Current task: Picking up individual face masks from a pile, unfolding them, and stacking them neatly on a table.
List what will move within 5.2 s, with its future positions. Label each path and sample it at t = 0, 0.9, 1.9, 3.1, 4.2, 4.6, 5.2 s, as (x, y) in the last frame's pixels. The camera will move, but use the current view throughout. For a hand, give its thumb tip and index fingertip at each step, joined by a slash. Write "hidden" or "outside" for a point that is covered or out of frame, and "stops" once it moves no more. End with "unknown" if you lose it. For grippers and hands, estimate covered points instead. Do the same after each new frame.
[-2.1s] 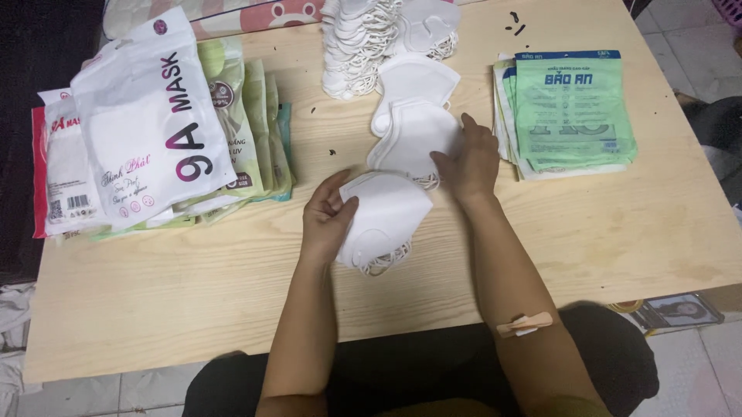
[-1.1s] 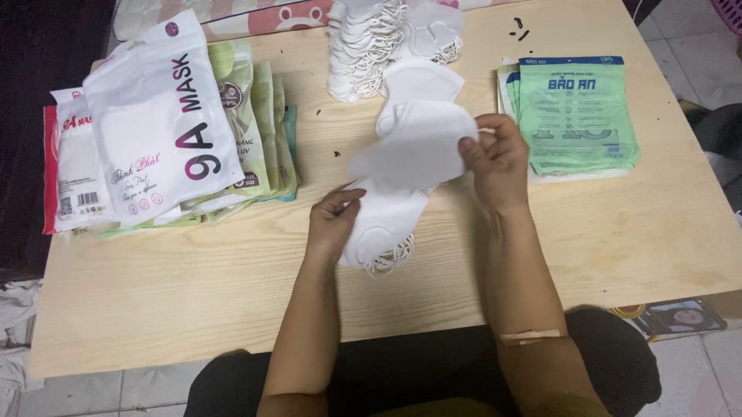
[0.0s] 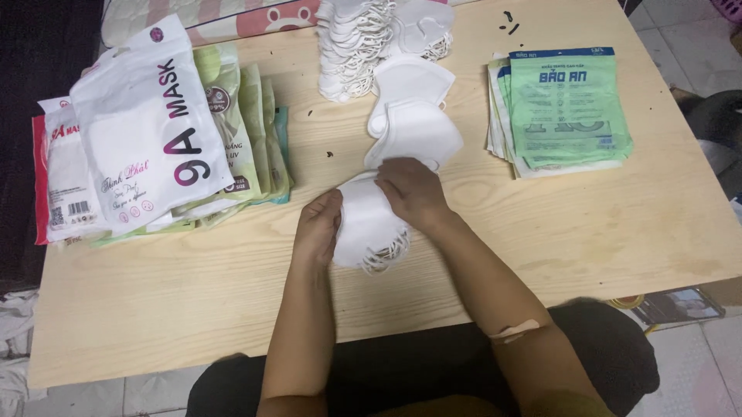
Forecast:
stack of white face masks: (370, 222) (371, 223) (356, 216) (370, 212) (303, 211) (287, 210) (356, 216)
small bunch of white face masks: hidden hidden hidden (445, 133) (413, 153) stops
white face mask: hidden hidden hidden hidden (357, 237) (353, 220) (432, 189)
left hand: (341, 192)/(349, 194) (353, 196)/(355, 188) (317, 187)/(317, 180) (341, 191)/(344, 185) (255, 222)/(246, 208) (231, 226)/(222, 215) (317, 201)/(316, 194)
right hand: (383, 178)/(378, 175) (382, 181)/(380, 173) (377, 204)/(383, 182) (492, 115)/(499, 114) (351, 224)/(349, 210) (356, 229)/(352, 219) (439, 147)/(438, 134)

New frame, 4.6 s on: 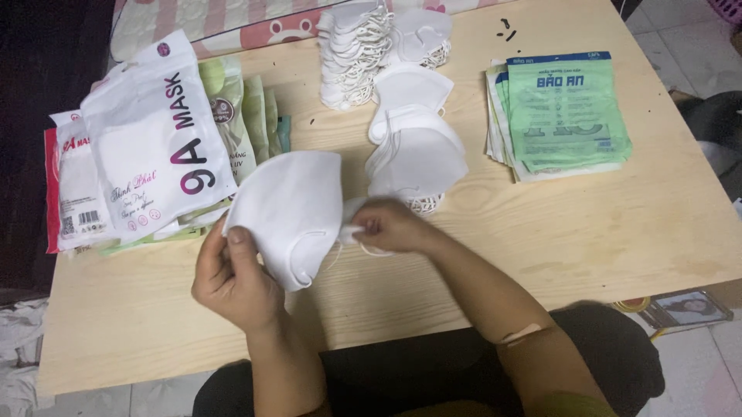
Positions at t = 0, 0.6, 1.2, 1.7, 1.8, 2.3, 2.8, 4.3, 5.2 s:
stack of white face masks: (288, 217) (356, 222) (375, 234) (370, 235) (371, 236) (367, 236) (371, 241) (376, 232) (375, 231)
white face mask: (354, 226) (431, 194) (440, 199) (444, 192) (443, 191) (430, 193) (382, 237) (379, 233) (378, 232)
left hand: (233, 232)/(225, 222) (317, 207)/(317, 201) (353, 208)/(356, 203) stops
right hand: (357, 235)/(352, 225) (436, 153)/(436, 140) (439, 178)/(443, 161) (450, 161)/(456, 154) (446, 169)/(453, 155) (464, 178)/(477, 146) (383, 214)/(380, 199) (429, 165)/(444, 133) (440, 142)/(443, 137)

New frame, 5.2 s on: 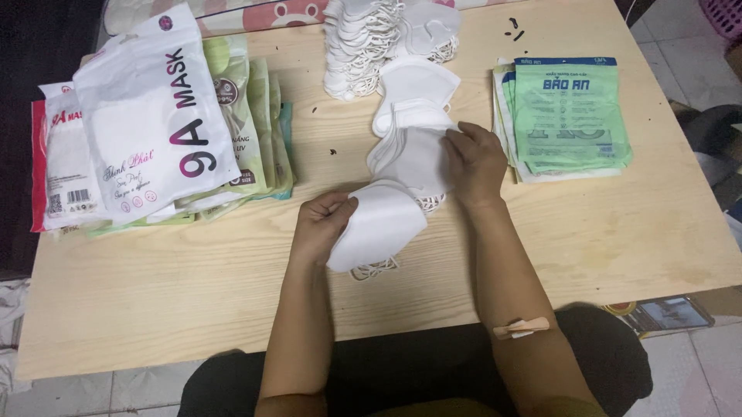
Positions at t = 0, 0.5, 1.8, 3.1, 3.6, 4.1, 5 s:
white face mask: (422, 160) (424, 197) (376, 224) hidden hidden hidden hidden
white face mask: hidden hidden (439, 141) (377, 224) (376, 224) hidden hidden
white face mask: hidden hidden hidden (419, 157) (446, 138) (382, 222) (376, 224)
right hand: (447, 139)/(450, 134) (444, 149)/(444, 142) (481, 125)/(492, 123) (429, 164)/(454, 127) (482, 126)/(490, 125) (391, 196)/(394, 187) (471, 127)/(476, 126)

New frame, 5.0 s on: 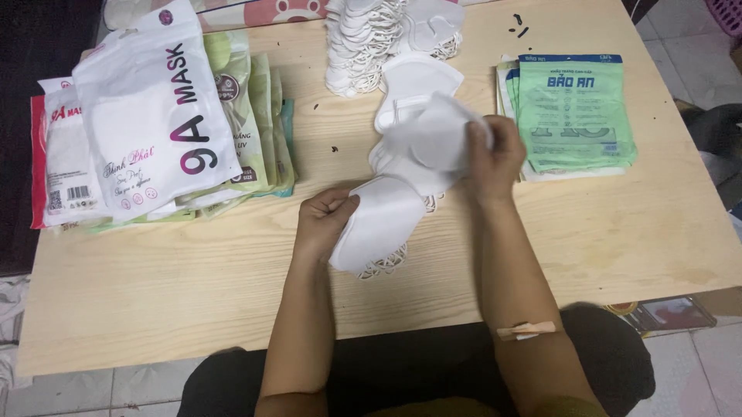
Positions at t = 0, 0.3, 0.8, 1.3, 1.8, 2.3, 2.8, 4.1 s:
stack of white face masks: (377, 224) (370, 230) (379, 222) (380, 221) (376, 226) (377, 225) (369, 207) (361, 250)
white face mask: (432, 141) (410, 205) (383, 219) (382, 219) hidden hidden hidden hidden
white face mask: hidden hidden (423, 147) (423, 147) (429, 154) (381, 220) hidden hidden
left hand: (357, 199)/(354, 192) (357, 198)/(354, 192) (357, 196)/(353, 189) (356, 196)/(352, 189) (357, 196)/(354, 190) (361, 199)/(354, 190) (329, 192)/(325, 189) (273, 243)/(311, 240)
right hand: (475, 124)/(480, 122) (416, 167)/(419, 157) (396, 181)/(398, 176) (436, 157)/(454, 126) (471, 129)/(475, 126) (391, 191)/(391, 181) (411, 210)/(409, 175) (387, 252)/(390, 231)

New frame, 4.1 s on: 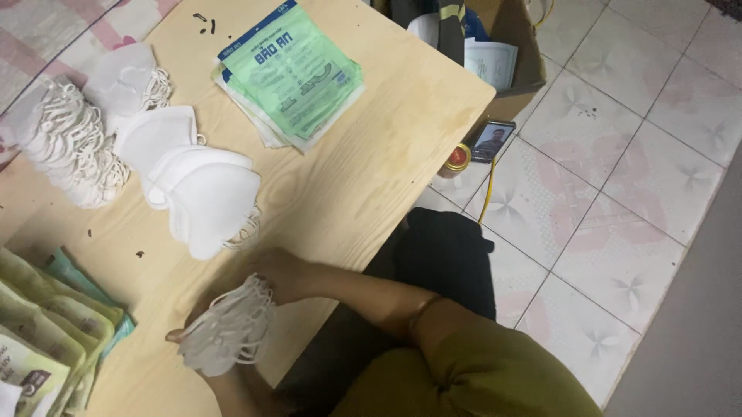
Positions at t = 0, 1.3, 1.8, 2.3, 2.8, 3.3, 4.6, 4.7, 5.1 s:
stack of white face masks: (228, 327) (214, 289) (208, 316) (219, 310) (218, 313) (229, 309) (223, 312) stops
left hand: outside/(170, 367) (195, 302)/(182, 296) (180, 318)/(160, 310) (176, 293)/(212, 281) (175, 304)/(212, 275) (193, 302)/(227, 274) (174, 305)/(216, 268) stops
right hand: (259, 301)/(247, 283) (220, 276)/(221, 268) (216, 316)/(218, 307) (223, 287)/(210, 284) (227, 288)/(193, 269) (229, 298)/(220, 296) (225, 296)/(195, 281) (227, 295)/(205, 288) (229, 296)/(212, 286)

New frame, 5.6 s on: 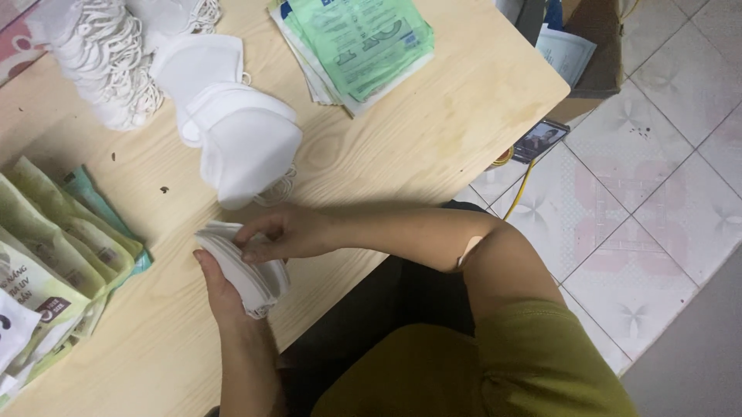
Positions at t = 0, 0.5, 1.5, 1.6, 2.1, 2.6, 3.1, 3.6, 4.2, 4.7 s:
stack of white face masks: (243, 268) (244, 267) (249, 264) (250, 263) (249, 265) (250, 263) (234, 212) (242, 234) (195, 259) (80, 321)
green Bao An mask bag: (359, 35) (359, 35) (359, 35) (359, 35) (359, 35) (359, 35) (359, 35) (359, 35) (359, 35) (359, 19)
left hand: (202, 255)/(239, 223) (202, 253)/(236, 221) (213, 249)/(248, 228) (215, 249)/(243, 231) (209, 245)/(231, 227) (207, 247)/(229, 235) (192, 248)/(197, 240) (267, 248)/(234, 234) (229, 266)/(257, 266) (189, 306)/(140, 281)
right hand: (250, 255)/(239, 247) (259, 244)/(235, 241) (251, 263)/(233, 250) (253, 261)/(237, 249) (246, 258)/(228, 252) (253, 248)/(222, 230) (263, 203)/(254, 150) (279, 235)/(254, 204) (351, 105)/(341, 58) (357, 77)/(356, 75)

